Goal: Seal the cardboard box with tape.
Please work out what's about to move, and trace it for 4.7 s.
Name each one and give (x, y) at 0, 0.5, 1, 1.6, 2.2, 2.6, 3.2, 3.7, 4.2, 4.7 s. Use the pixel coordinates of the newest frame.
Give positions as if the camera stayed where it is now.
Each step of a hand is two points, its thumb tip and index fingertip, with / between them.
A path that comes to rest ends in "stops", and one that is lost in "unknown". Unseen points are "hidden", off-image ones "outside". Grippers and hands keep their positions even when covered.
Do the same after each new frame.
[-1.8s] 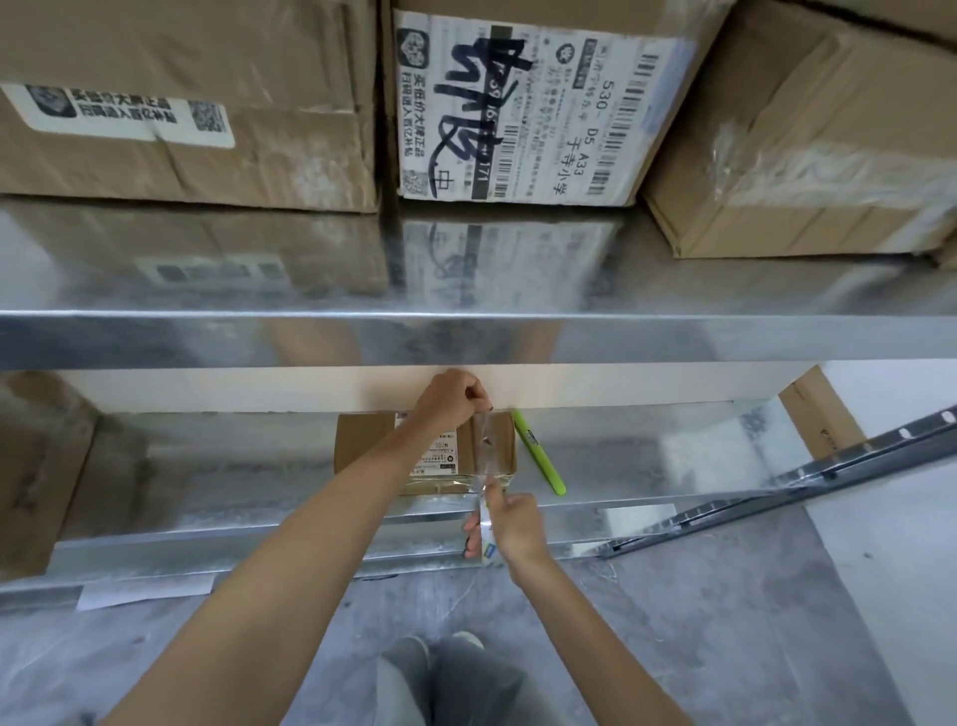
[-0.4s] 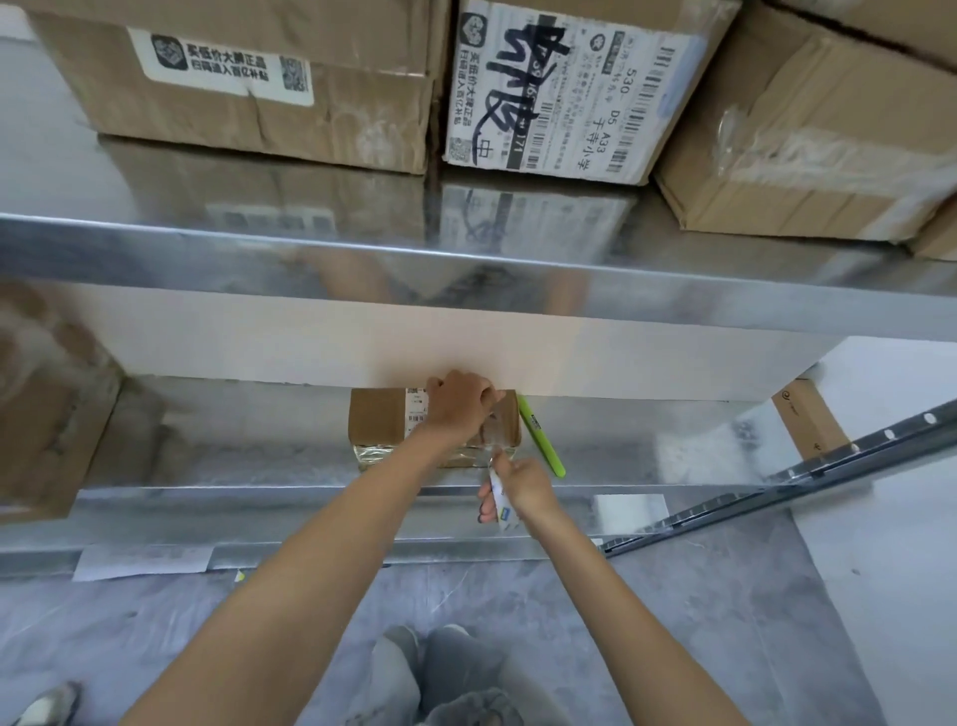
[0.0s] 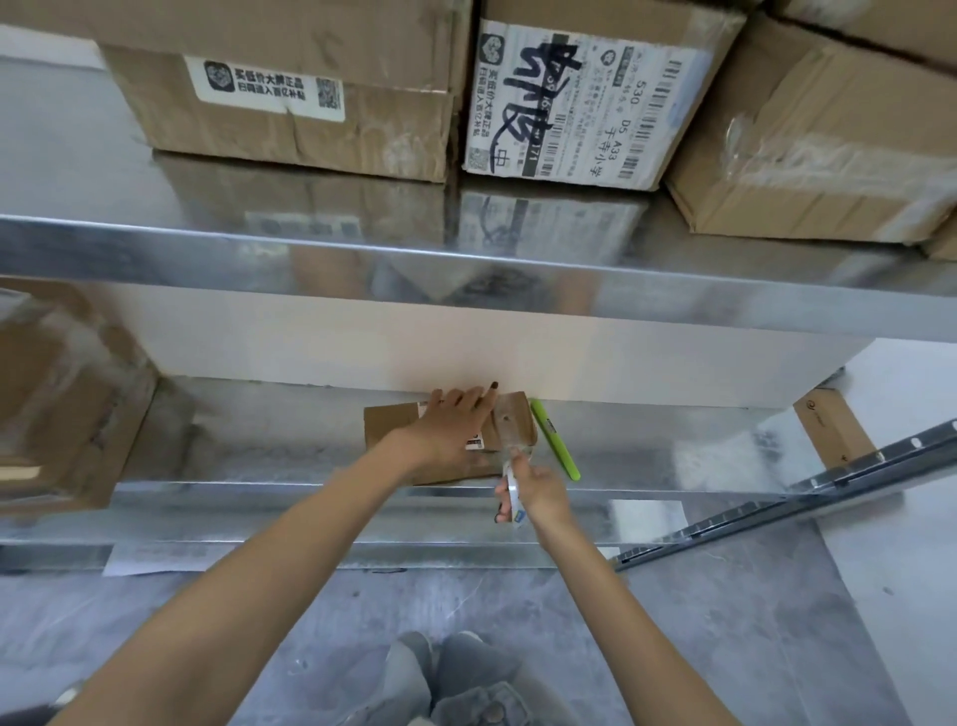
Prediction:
small cardboard box with white label: (450, 440) (455, 447) (457, 443) (450, 458) (449, 460) (448, 454) (448, 449) (450, 441) (448, 439) (442, 446)
roll of clear tape: (513, 493) (526, 511) (518, 519) (517, 518) (517, 513) (514, 510) (514, 484) (516, 513) (517, 506) (517, 503)
left hand: (494, 457)/(493, 388) (499, 425)/(489, 421) (500, 426)/(502, 412) (526, 451)/(500, 418) (501, 414)/(500, 421) (484, 403)/(499, 411) (465, 446)/(477, 408) (466, 419)/(474, 397) (464, 413)/(471, 401) (519, 437)/(481, 408)
right hand: (514, 444)/(496, 494) (532, 466)/(515, 517) (523, 474)/(505, 523) (517, 477)/(505, 525) (516, 468)/(508, 515) (511, 465)/(503, 517) (515, 458)/(493, 501) (515, 464)/(504, 523) (508, 457)/(504, 508) (506, 454)/(503, 504)

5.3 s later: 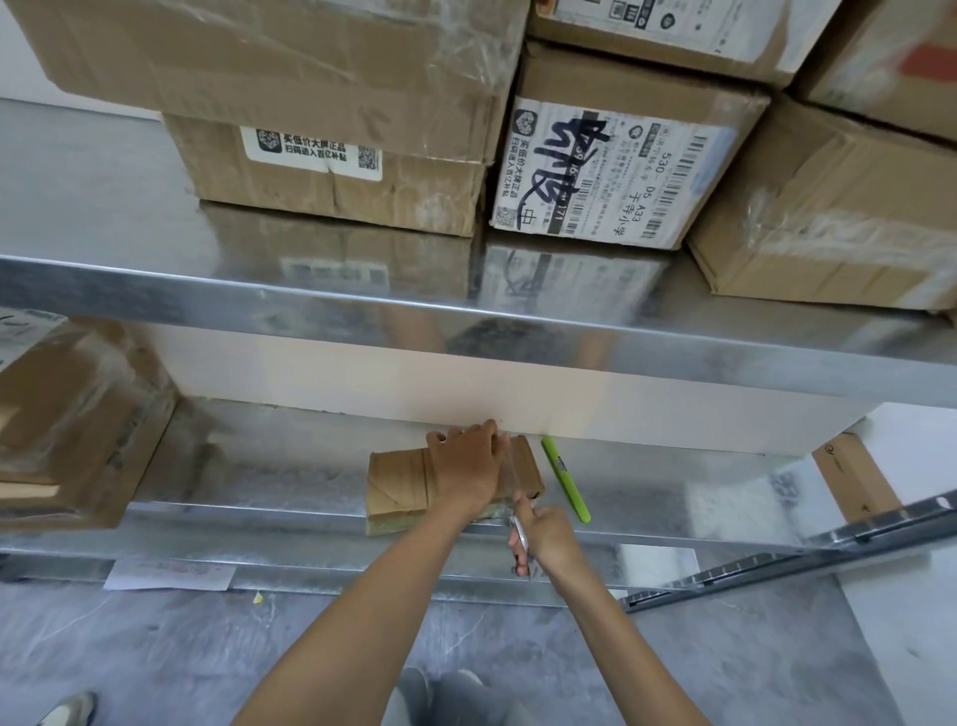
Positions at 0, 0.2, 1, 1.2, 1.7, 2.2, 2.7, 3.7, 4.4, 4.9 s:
left hand: (501, 428)/(492, 445) (499, 420)/(498, 441) (498, 467)/(495, 443) (497, 457)/(494, 444) (492, 445)/(485, 448) (533, 481)/(509, 449) (530, 461)/(507, 449) (474, 447)/(477, 427) (465, 439)/(452, 460) (513, 454)/(485, 446)
right hand: (513, 493)/(510, 546) (514, 489)/(509, 544) (525, 492)/(509, 543) (524, 502)/(516, 561) (515, 490)/(513, 542) (513, 500)/(508, 546) (513, 496)/(505, 541) (522, 496)/(502, 542) (511, 500)/(499, 546) (505, 539)/(485, 568)

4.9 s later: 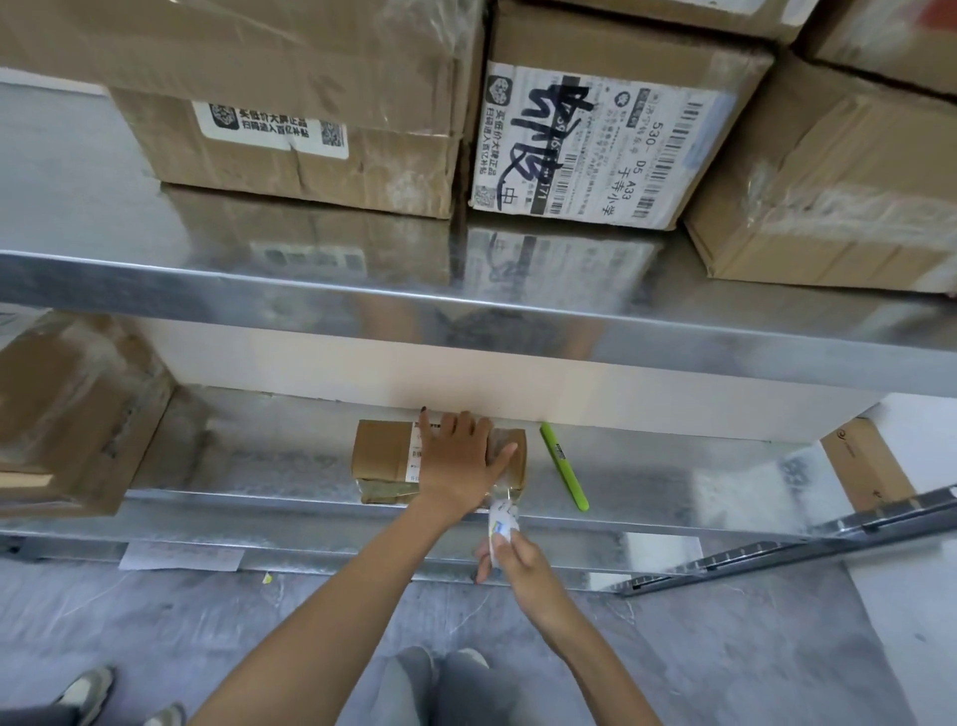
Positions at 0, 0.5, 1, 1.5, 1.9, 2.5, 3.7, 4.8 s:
roll of clear tape: (502, 536) (502, 559) (506, 560) (504, 554) (504, 547) (502, 558) stops
green utility knife: (564, 467) (564, 467) (564, 467) (563, 464) (560, 459) (577, 460) (531, 463) (526, 478)
left hand: (509, 443)/(482, 434) (498, 427)/(487, 402) (513, 533)/(510, 517) (503, 522)/(515, 514) (500, 509)/(514, 506) (490, 516)/(504, 513) stops
right hand: (499, 528)/(479, 558) (501, 527)/(481, 567) (499, 530)/(473, 545) (565, 465)/(557, 476) (567, 463)/(568, 455) (583, 435)/(558, 440) (498, 468)/(507, 433) (517, 477)/(519, 480)

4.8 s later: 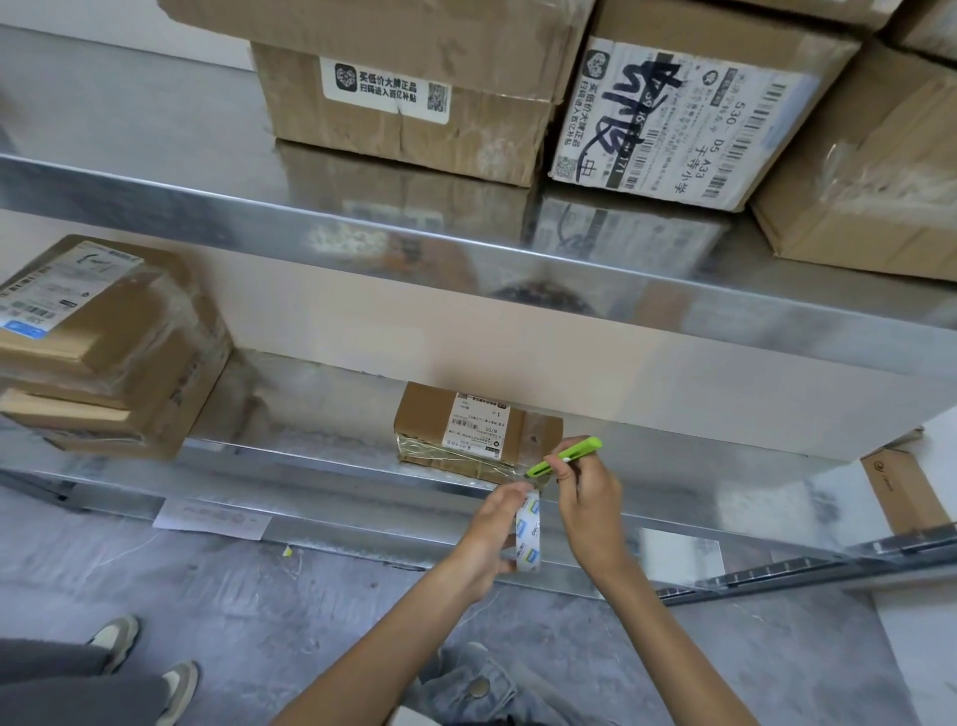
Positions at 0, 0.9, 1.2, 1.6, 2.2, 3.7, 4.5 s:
roll of clear tape: (526, 531) (507, 539) (503, 536) (513, 539) (518, 525) (522, 412) (535, 433)
green utility knife: (564, 458) (560, 462) (559, 458) (605, 448) (597, 453) stops
left hand: (525, 490)/(539, 492) (512, 501)/(524, 509) (511, 498)/(521, 504) (520, 503)/(529, 509) (519, 500)/(534, 491) (537, 404)/(535, 374) (549, 422)/(548, 389)
right hand: (555, 456)/(556, 459) (522, 480)/(529, 448) (522, 462)/(530, 441) (593, 438)/(589, 448) (622, 423)/(609, 413) (545, 400)/(549, 386) (543, 420)/(549, 394)

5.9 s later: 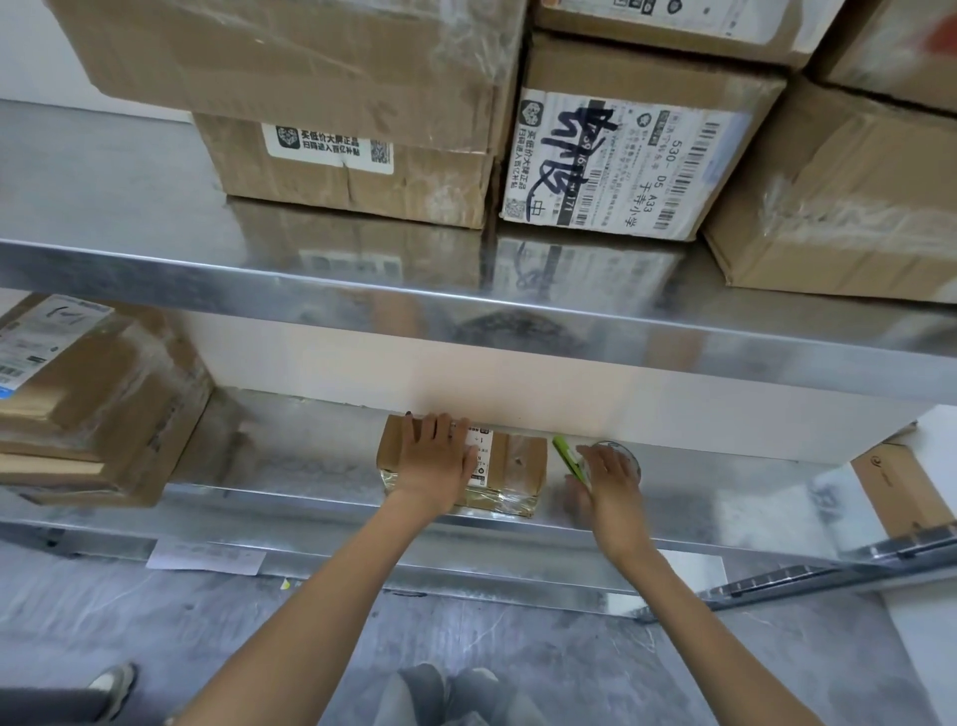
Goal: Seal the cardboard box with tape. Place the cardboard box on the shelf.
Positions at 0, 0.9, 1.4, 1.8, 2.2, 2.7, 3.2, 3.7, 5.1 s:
small cardboard box with white label: (462, 466) (469, 475) (467, 487) (461, 489) (475, 482) (480, 486) (487, 473) (495, 464) hidden
left hand: (471, 446)/(455, 428) (487, 494)/(465, 450) (477, 519)/(487, 443) (478, 541)/(477, 456) (480, 514)/(482, 429) (479, 544)/(464, 465) (474, 513)/(473, 426) (462, 492)/(417, 404) unknown
right hand: (573, 478)/(583, 457) (531, 504)/(521, 457) (494, 586)/(519, 498) (494, 526)/(505, 458) (497, 564)/(519, 485) (508, 520)/(516, 438) (521, 551)/(531, 471) (524, 479)/(573, 430) unknown

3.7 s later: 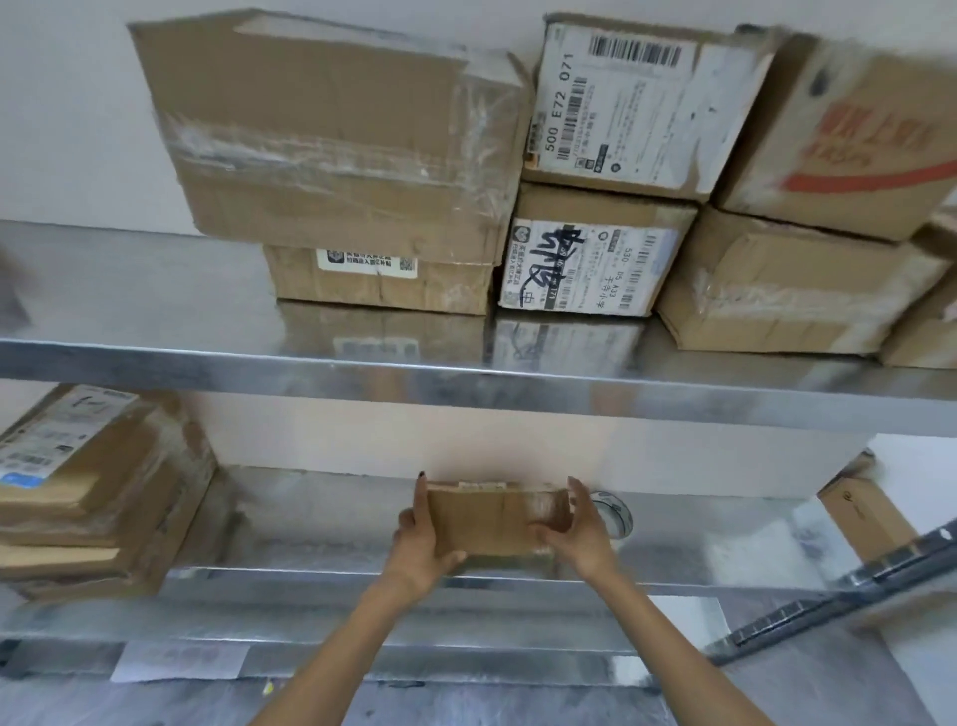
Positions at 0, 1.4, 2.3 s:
small cardboard box with white label: (498, 521) (913, 426) outside
left hand: (469, 551)/(422, 468) (601, 377)/(509, 258) outside
right hand: (526, 534)/(566, 482) outside outside

